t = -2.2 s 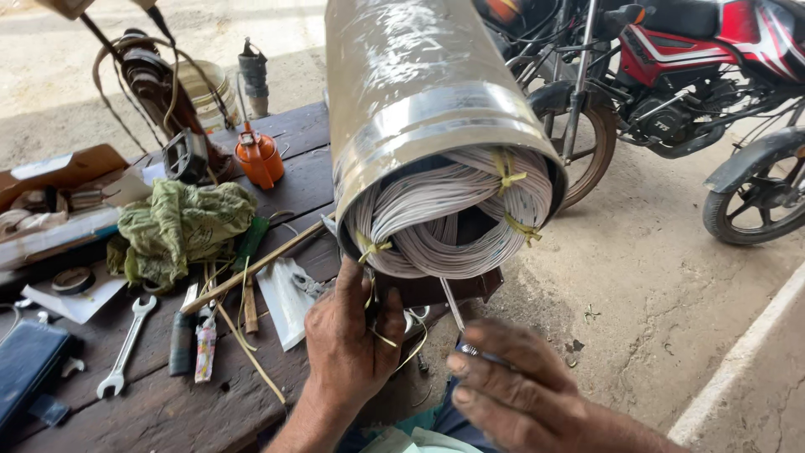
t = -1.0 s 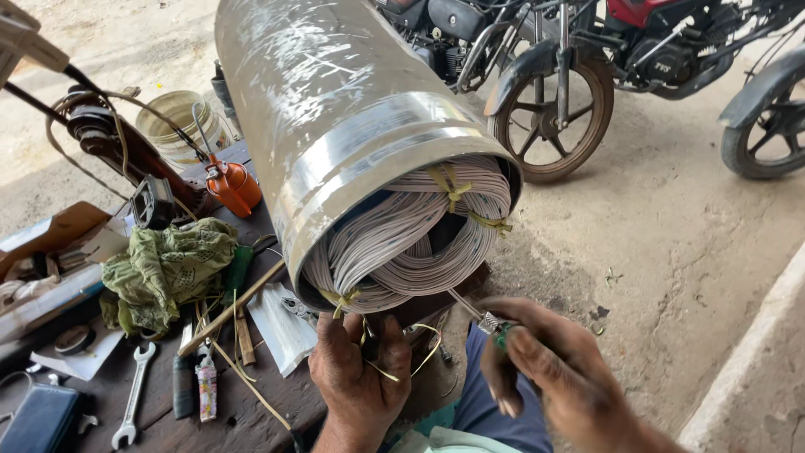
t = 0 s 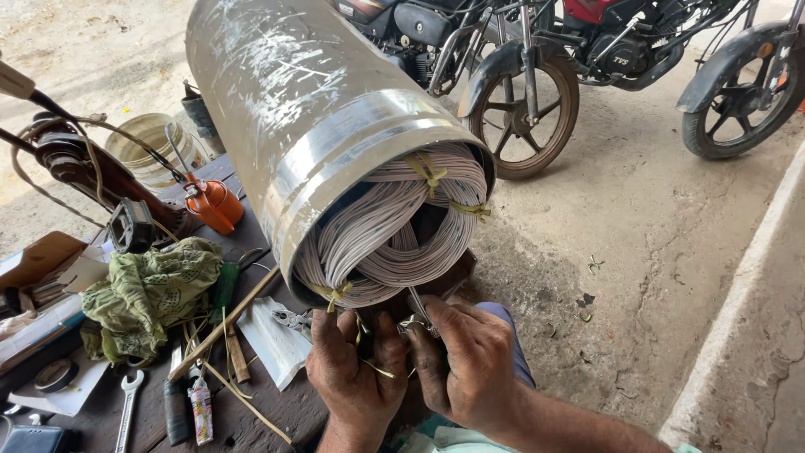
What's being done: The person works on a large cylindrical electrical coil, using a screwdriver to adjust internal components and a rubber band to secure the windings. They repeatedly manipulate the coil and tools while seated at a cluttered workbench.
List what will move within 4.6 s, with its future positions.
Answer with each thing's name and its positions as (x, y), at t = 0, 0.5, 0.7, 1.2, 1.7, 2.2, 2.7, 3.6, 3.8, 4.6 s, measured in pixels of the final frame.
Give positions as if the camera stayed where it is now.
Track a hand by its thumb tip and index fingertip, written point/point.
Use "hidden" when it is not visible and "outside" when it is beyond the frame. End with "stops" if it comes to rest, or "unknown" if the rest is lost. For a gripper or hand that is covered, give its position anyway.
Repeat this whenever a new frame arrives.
long yellow tying strip: (384, 371) (378, 368) (396, 399) (406, 401) (422, 389) (458, 372) (444, 387) hidden hidden hidden
left hand: (385, 317)/(333, 285) (378, 313)/(327, 279) (377, 320)/(319, 281) (309, 368)/(339, 341) (304, 368)/(323, 353) (369, 394)/(349, 367) (417, 401)/(422, 379) (424, 377)/(421, 363) (422, 387)/(426, 369) (423, 387)/(420, 381)
right hand: (415, 328)/(422, 290) (409, 313)/(417, 283) (417, 350)/(429, 289) (450, 405)/(420, 393) (503, 389)/(485, 403) (470, 391)/(477, 400) (451, 399)/(449, 397) (429, 383)/(421, 374) (432, 381)/(443, 375) (432, 392)/(429, 382)

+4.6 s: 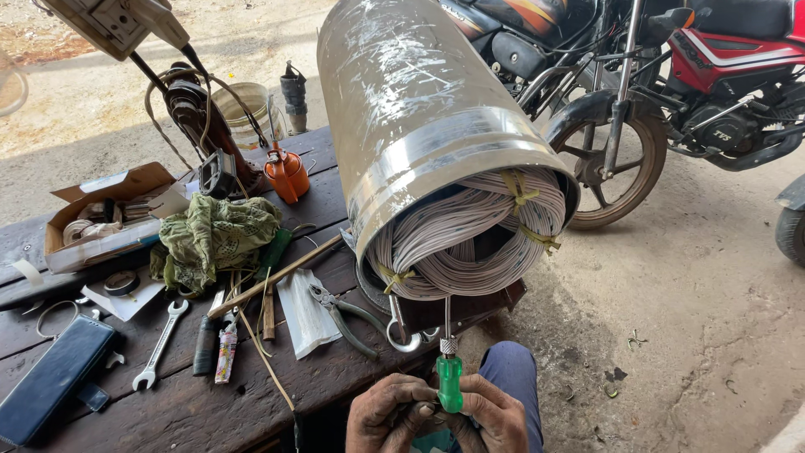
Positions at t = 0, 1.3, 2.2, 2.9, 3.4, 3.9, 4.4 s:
green-handled screwdriver: (448, 346) (448, 346) (448, 346) (465, 352) (411, 387) (321, 444) (274, 306)
long yellow tying strip: hidden (517, 417) (534, 391) (516, 306) (503, 332) (489, 359) (517, 340)
left hand: (432, 404)/(430, 396) (432, 411)/(438, 403) (455, 406)/(442, 378) (464, 411)/(488, 387) (496, 392)/(512, 359) (357, 449)/(393, 406) (296, 305)/(288, 295)
right hand: (438, 412)/(438, 400) outside (603, 398)/(630, 387) (482, 265)/(507, 270) (477, 272)/(489, 253) (494, 300)/(499, 260) (526, 320)/(538, 300)

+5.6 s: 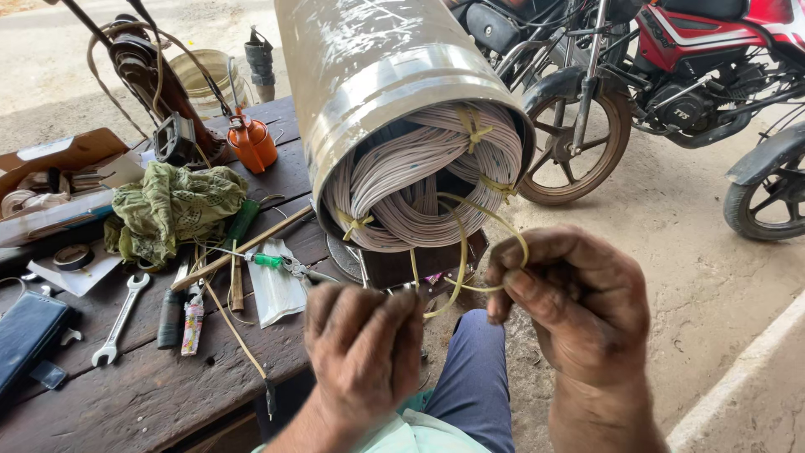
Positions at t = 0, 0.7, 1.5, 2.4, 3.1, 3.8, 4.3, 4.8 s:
long yellow tying strip: (463, 267) (455, 266) (440, 263) (442, 272) (480, 321) (415, 308) (428, 290) (436, 259)
left hand: (422, 299)/(412, 289) (442, 355)/(385, 284) (407, 280)/(395, 254) (413, 337)/(411, 321) (371, 352)/(385, 361) (421, 404)/(419, 397) (384, 353)/(400, 367) (399, 342)/(407, 343)
right hand: (525, 285)/(515, 261) (532, 247)/(514, 233) (472, 272)/(463, 252) (425, 320)/(431, 327) outside/(518, 419) (582, 384)/(521, 358) outside/(540, 428) (440, 278)/(444, 277)

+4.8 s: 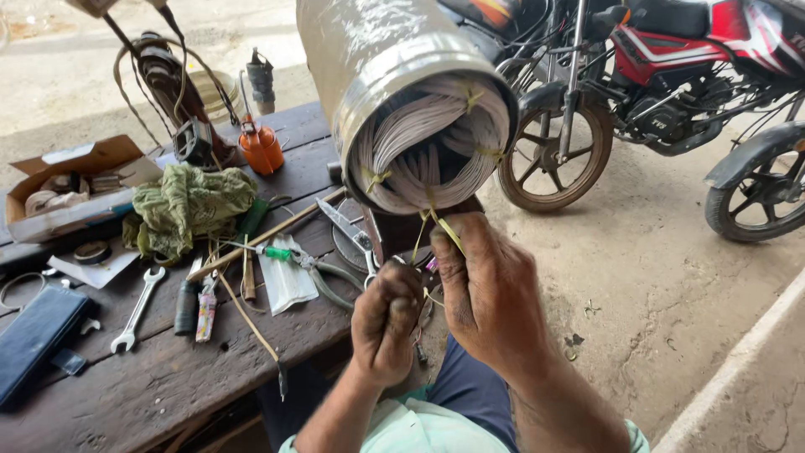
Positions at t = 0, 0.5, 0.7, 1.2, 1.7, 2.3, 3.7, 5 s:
long yellow tying strip: (438, 226) (442, 222) (437, 217) (445, 300) (430, 270) (413, 235) (433, 286) (441, 230)
left hand: (408, 300)/(414, 305) (415, 304)/(418, 313) (469, 352)/(450, 344) (501, 211)/(460, 206) (526, 192)/(475, 194) (481, 372)/(446, 360) (539, 45)/(525, 139) (405, 271)/(430, 248)
right hand: (442, 241)/(446, 242) (459, 244)/(474, 234) (470, 219)/(477, 203) (447, 249)/(443, 254) (425, 282)/(422, 265) (436, 251)/(417, 231) (394, 258)/(405, 244) (463, 269)/(464, 231)

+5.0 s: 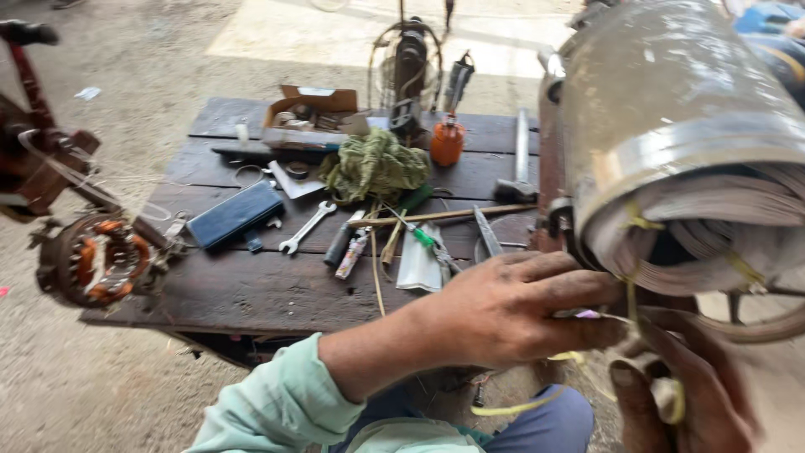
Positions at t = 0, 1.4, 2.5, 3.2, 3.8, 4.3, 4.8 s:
long yellow tying strip: (631, 315) (649, 340) (515, 276) (574, 320) (682, 296) (634, 287) (662, 303)
left hand: (574, 336)/(620, 331) (602, 373)/(638, 334) (452, 322)/(469, 322) (500, 354)/(510, 351) (589, 387)/(602, 376) (618, 429)/(630, 416) (600, 423)/(622, 415)
right hand: (628, 364)/(651, 327) (567, 418)/(621, 434) (591, 370)/(608, 326) (645, 364)/(657, 369) outside (797, 299)/(799, 277) outside

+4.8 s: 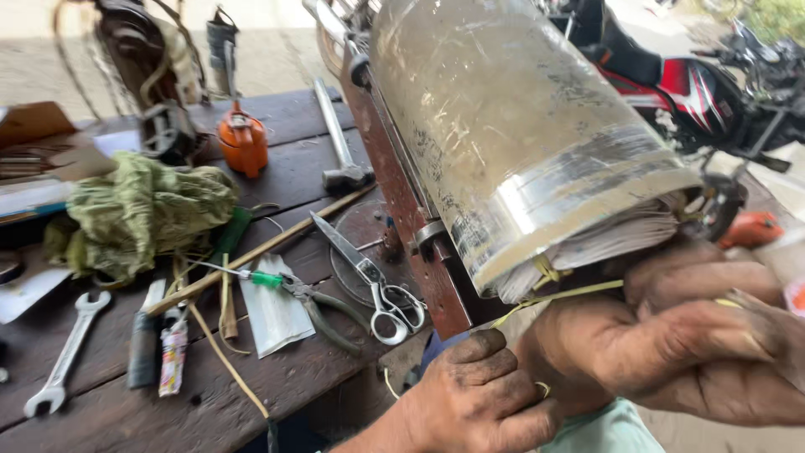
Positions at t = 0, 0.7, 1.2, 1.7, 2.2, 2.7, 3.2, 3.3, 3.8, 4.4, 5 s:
long yellow tying strip: (547, 298) (531, 280) (485, 248) (517, 267) (527, 331) (513, 345) (537, 336) (541, 328) (503, 296) (523, 307) (534, 296)
left hand: (527, 419)/(542, 405) (521, 397)/(547, 373) (544, 333)/(537, 309) (573, 352)/(573, 312) (487, 354)/(530, 322) (486, 370)/(512, 330) (504, 356)/(513, 324) (506, 355)/(518, 327) (363, 325)/(389, 303) (518, 438)/(491, 417) (457, 427)/(453, 391)
right hand: (721, 330)/(706, 313) (600, 262)/(613, 277) unknown

